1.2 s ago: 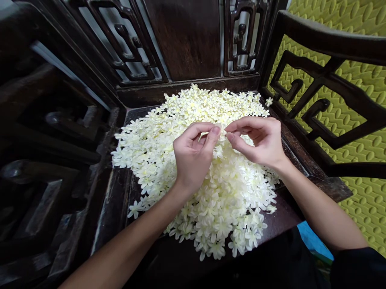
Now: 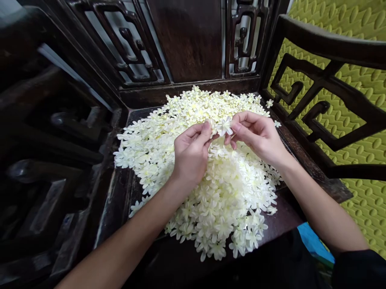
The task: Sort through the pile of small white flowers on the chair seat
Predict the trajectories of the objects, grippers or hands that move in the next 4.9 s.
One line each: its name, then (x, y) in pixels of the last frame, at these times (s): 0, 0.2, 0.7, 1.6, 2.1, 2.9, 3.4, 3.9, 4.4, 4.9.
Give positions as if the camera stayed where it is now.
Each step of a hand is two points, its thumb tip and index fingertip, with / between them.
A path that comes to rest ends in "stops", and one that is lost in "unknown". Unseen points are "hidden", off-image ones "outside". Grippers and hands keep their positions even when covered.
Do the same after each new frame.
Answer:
small white flower stack: (222, 127) (224, 130) (222, 133) (225, 134) (222, 132) (220, 133) (220, 133) (219, 133) (221, 134) (223, 136)
left hand: (214, 124)/(213, 131) (214, 125)/(214, 132) (219, 129)/(219, 132) (223, 131)/(223, 133) (221, 128)/(220, 132) (217, 127)/(216, 135) (217, 126)/(216, 138) (217, 126)/(216, 138) (220, 127)/(218, 137) (213, 123)/(212, 135)
right hand: (230, 129)/(230, 131) (231, 130)/(236, 135) (223, 140)/(226, 137) (226, 136)/(228, 138) (227, 135)/(227, 135) (224, 137)/(225, 137) (225, 140)/(225, 137) (223, 143)/(222, 139) (223, 144)/(223, 141) (232, 142)/(233, 143)

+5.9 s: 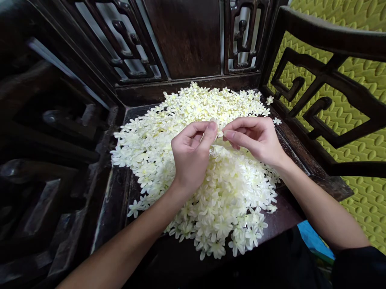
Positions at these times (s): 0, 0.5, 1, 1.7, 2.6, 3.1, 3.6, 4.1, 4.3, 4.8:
right hand: (223, 141)/(222, 136) (223, 141)/(223, 137) (222, 143)/(222, 138) (231, 139)/(233, 138) (221, 141)/(223, 138) (222, 141)/(224, 138) (230, 139)/(229, 138) (223, 141)/(223, 139) stops

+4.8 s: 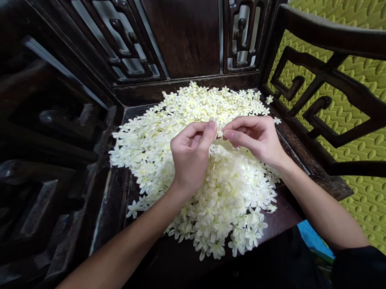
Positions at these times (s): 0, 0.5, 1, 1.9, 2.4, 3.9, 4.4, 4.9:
right hand: (223, 140)/(223, 136) (234, 129)/(235, 134) (222, 140)/(222, 138) (228, 137)/(229, 138) (221, 142)/(221, 137) (223, 141)/(223, 136) (236, 134)/(237, 137) (223, 140)/(223, 136)

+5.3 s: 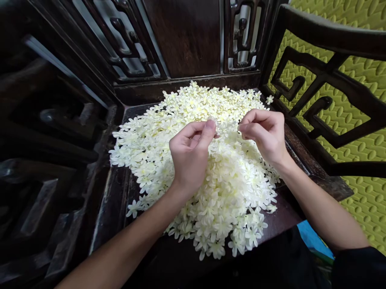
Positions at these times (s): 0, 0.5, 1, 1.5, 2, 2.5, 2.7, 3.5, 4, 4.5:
small white flower: hidden hidden hidden hidden hidden hidden hidden (250, 124) (246, 124) (227, 120)
left hand: (215, 120)/(215, 133) (216, 122)/(217, 134) (217, 121)/(216, 135) (217, 121)/(216, 135) (219, 122)/(218, 133) (203, 120)/(193, 116) (201, 122)/(189, 115) (211, 124)/(199, 116) (213, 125)/(205, 120) (227, 129)/(217, 119)
right hand: (240, 127)/(242, 135) (221, 146)/(220, 138) (221, 145)/(220, 138) (219, 147)/(220, 139) (225, 141)/(225, 137) (257, 96)/(254, 117) (267, 93)/(264, 102) (259, 122)/(252, 120) (245, 124)/(246, 121) (234, 124)/(233, 116)

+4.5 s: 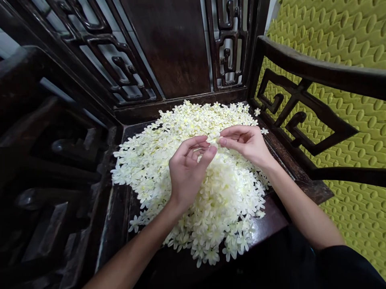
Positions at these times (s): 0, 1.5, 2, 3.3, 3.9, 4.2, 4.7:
small white flower: (216, 140) (216, 155) (216, 150) (212, 150) stops
left hand: (216, 150)/(207, 140) (213, 156)/(217, 155) (218, 155)/(214, 150) (207, 147)/(203, 143) (211, 149)/(207, 142) (207, 147)/(206, 146) (206, 147)/(207, 148)
right hand: (221, 145)/(220, 137) (222, 157)/(220, 155) (223, 153)/(220, 150) (217, 153)/(214, 148) (222, 148)/(215, 145) (217, 157)/(211, 146) (218, 152)/(214, 143)

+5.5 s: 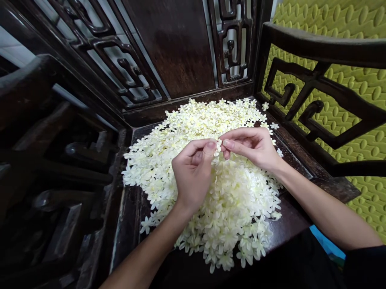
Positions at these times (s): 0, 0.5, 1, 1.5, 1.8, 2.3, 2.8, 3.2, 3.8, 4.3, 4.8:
left hand: (215, 143)/(217, 145) (217, 145)/(218, 147) (222, 151)/(225, 152) (221, 146)/(217, 139) (220, 144)/(214, 144) (213, 139)/(211, 141) (211, 140)/(204, 134) (213, 141)/(213, 142) (218, 143)/(214, 135) (217, 143)/(216, 137) (217, 143)/(215, 139)
right hand: (226, 149)/(219, 142) (228, 149)/(224, 149) (226, 153)/(226, 151) (225, 148)/(225, 146) (224, 149)/(219, 148) (225, 147)/(223, 148) (227, 142)/(227, 140) (224, 150)/(223, 150) (225, 142)/(226, 138) (224, 148)/(218, 145) (223, 148)/(219, 146)

